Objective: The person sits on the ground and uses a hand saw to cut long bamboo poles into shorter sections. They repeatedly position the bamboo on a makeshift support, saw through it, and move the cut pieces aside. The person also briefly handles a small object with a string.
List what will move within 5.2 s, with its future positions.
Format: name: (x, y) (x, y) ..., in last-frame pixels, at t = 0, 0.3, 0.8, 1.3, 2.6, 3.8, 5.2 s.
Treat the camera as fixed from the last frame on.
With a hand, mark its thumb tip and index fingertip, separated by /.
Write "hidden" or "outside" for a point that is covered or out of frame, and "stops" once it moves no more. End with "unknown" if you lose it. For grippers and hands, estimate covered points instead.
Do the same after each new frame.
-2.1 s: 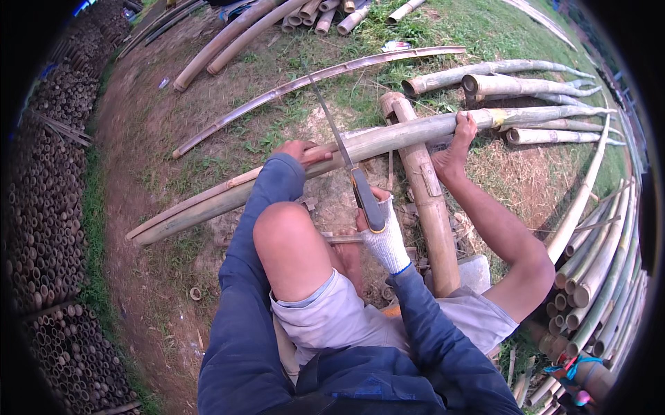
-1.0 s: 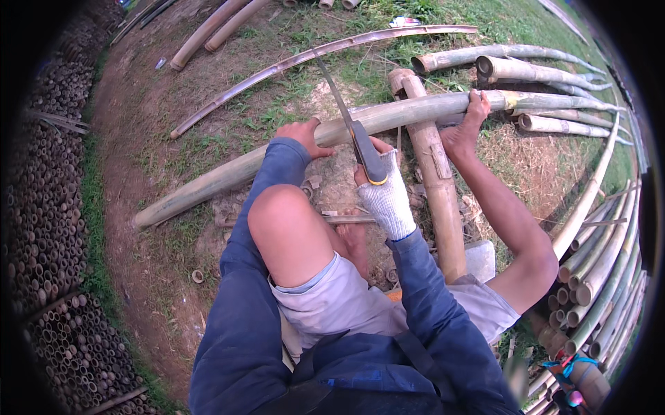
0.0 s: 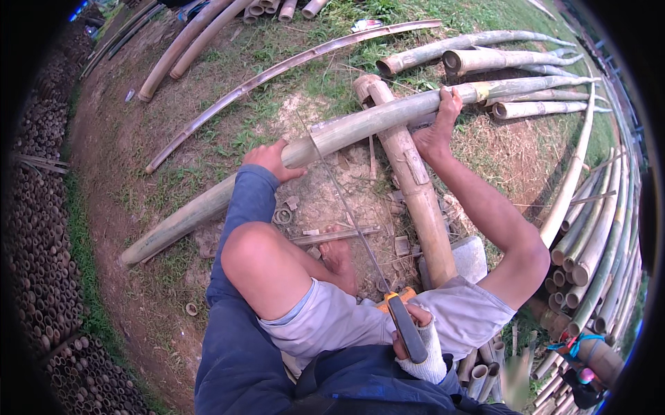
hand saw with orange and grey handle: (378, 270) (330, 174) (332, 173) (368, 240) (362, 227) (378, 258) (351, 206)
right hand: (392, 335)/(406, 303) (340, 226)/(350, 190) (355, 229)/(360, 197) (385, 299)/(393, 269) (378, 282)/(382, 250) (389, 324)/(397, 295) (371, 264)/(377, 235)

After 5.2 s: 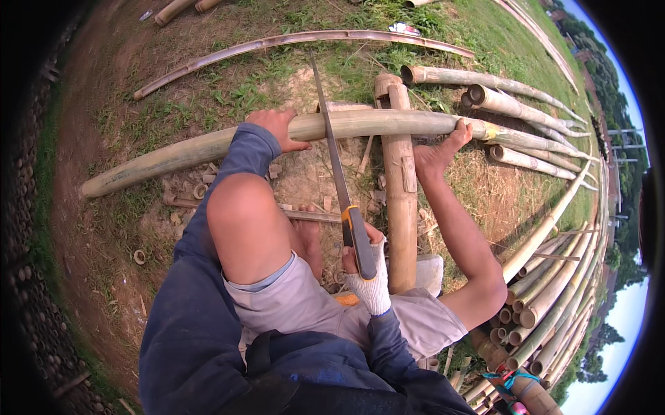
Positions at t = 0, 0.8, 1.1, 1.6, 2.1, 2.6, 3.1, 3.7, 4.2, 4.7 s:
hand saw with orange and grey handle: (342, 192) (332, 142) (352, 248) (340, 201) (334, 148) (336, 167) (352, 250) (349, 242) (333, 160) (331, 146)
left hand: (307, 150)/(290, 116) (308, 149)/(291, 115) (308, 149)/(292, 116) (307, 150)/(290, 115) (308, 149)/(290, 113) (311, 148)/(289, 117) (309, 149)/(289, 118) (312, 149)/(306, 114) stops
right hand: (345, 254)/(359, 227) (333, 189)/(347, 166) (353, 313)/(367, 288) (338, 262)/(355, 234) (330, 203)/(344, 175) (340, 222)/(353, 196) (354, 315)/(366, 288) (350, 299)/(365, 274) (331, 217)/(344, 189) (330, 199)/(343, 177)

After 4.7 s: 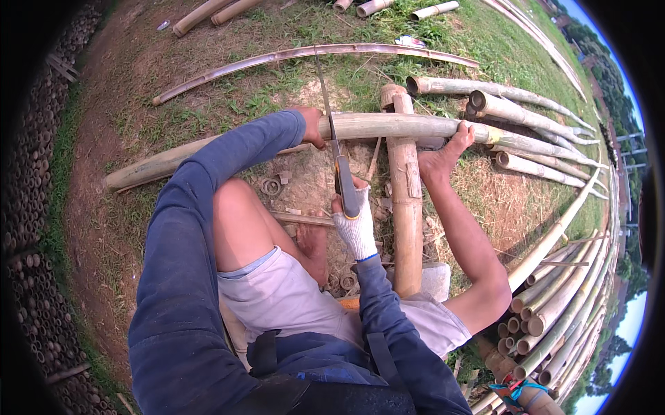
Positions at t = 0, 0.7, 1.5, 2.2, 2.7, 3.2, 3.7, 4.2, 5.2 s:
hand saw with orange and grey handle: (337, 150) (335, 158) (327, 194) (329, 199) (330, 200) (336, 194) (318, 161) (318, 158) (309, 152)
long green bamboo pole: (416, 126) (440, 122) stops
short cut bamboo section: hidden (169, 166) (156, 185) (334, 155) (106, 272) (144, 365) (160, 289) (187, 316) (149, 297)
left hand: (320, 150)/(314, 125) (317, 148)/(312, 126) (298, 146)/(296, 123) (295, 163)/(293, 131) (287, 148)/(268, 108) (207, 216)/(183, 199) (173, 259)/(151, 253) (205, 316)/(187, 316) (176, 306)/(153, 307)
right hand: (335, 201)/(348, 180) (329, 196)/(345, 170) (320, 223)/(331, 199) (326, 259)/(326, 234) (327, 264)/(330, 233) (328, 260)/(334, 230) (429, 132)/(444, 124) (440, 127)/(448, 125) (424, 148)/(437, 136)

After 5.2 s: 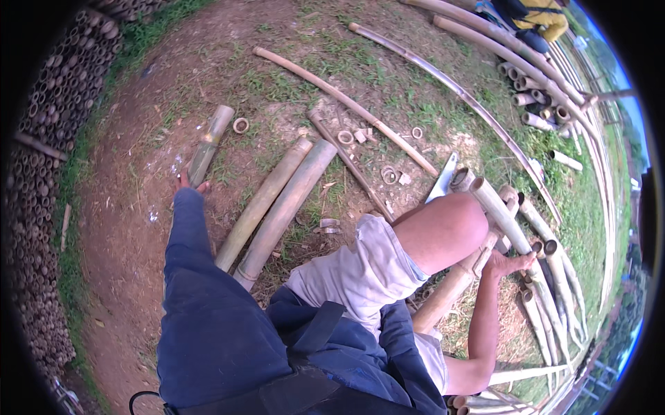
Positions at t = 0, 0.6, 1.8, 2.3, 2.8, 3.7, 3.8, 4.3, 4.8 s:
hand saw with orange and grey handle: (443, 182) (444, 248) (437, 267) (433, 264) (429, 264) (424, 269) (425, 265) (430, 317) (493, 311)
long green bamboo pole: (517, 237) (517, 237) (515, 237) (488, 196) (487, 188) (491, 200) (492, 209) stops
short cut bamboo section: (204, 156) (292, 126) stops
left hand: (207, 185)/(185, 167) (363, 145)/(366, 124) (431, 149)/(462, 145) (379, 102)/(403, 87) (378, 101)/(398, 84) (462, 183)/(480, 163) (461, 182)/(482, 169) (464, 181)/(486, 175) (464, 172)/(481, 170)
right hand: (516, 249)/(520, 248) (402, 297)/(431, 278) (406, 307)/(416, 299) (403, 303)/(414, 295) (398, 299)/(411, 291) (396, 304)/(415, 297) (399, 306)/(414, 299) (410, 375)/(418, 367) (459, 366)/(455, 367)

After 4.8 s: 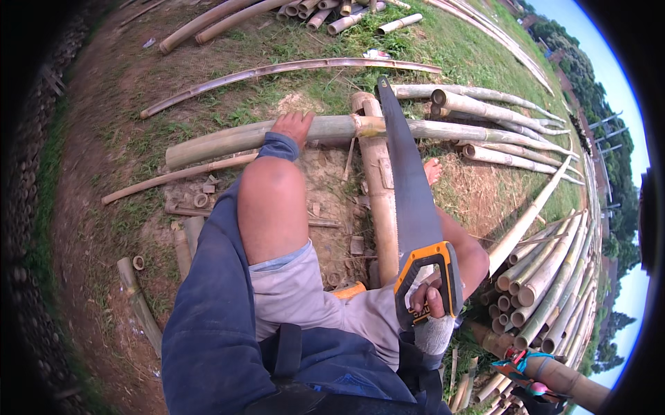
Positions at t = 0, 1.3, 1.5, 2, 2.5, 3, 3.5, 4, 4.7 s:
hand saw with orange and grey handle: (416, 213) (328, 193) (334, 213) (329, 205) (322, 160) (316, 136) (328, 190) (335, 234) (334, 224)
long green bamboo pole: (366, 127) (346, 127) stops
left hand: (299, 129)/(310, 112) (275, 151)/(268, 122) stops
right hand: (432, 288)/(432, 290) (333, 254)/(347, 222) (342, 276)/(352, 244) (330, 255)/(346, 222) (318, 214)/(332, 185) (321, 192)/(332, 167) (332, 239)/(344, 207) (344, 296)/(355, 264) (330, 273)/(349, 242)

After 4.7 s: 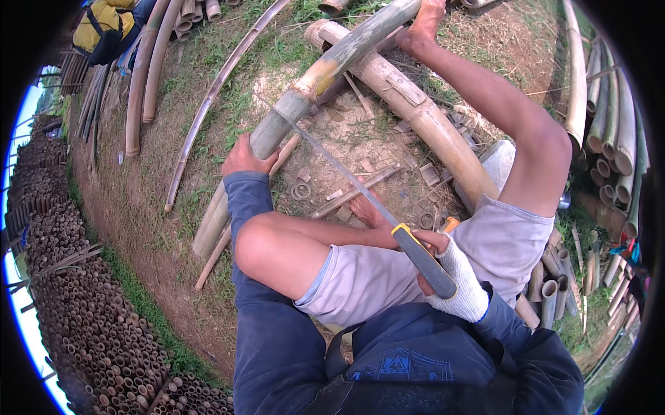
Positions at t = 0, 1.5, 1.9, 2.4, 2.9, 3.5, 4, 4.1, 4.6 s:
hand saw with orange and grey handle: (379, 207) (310, 136) (334, 152) (329, 147) (307, 128) (373, 182) (371, 173) (368, 172) (366, 170)
right hand: (404, 262)/(406, 220) (348, 179)/(337, 144) (359, 188)/(352, 154) (353, 187)/(348, 150) (339, 167)/(332, 134) (408, 242)/(408, 204) (405, 212)/(399, 183) (404, 210)/(398, 181) (411, 226)/(406, 194)

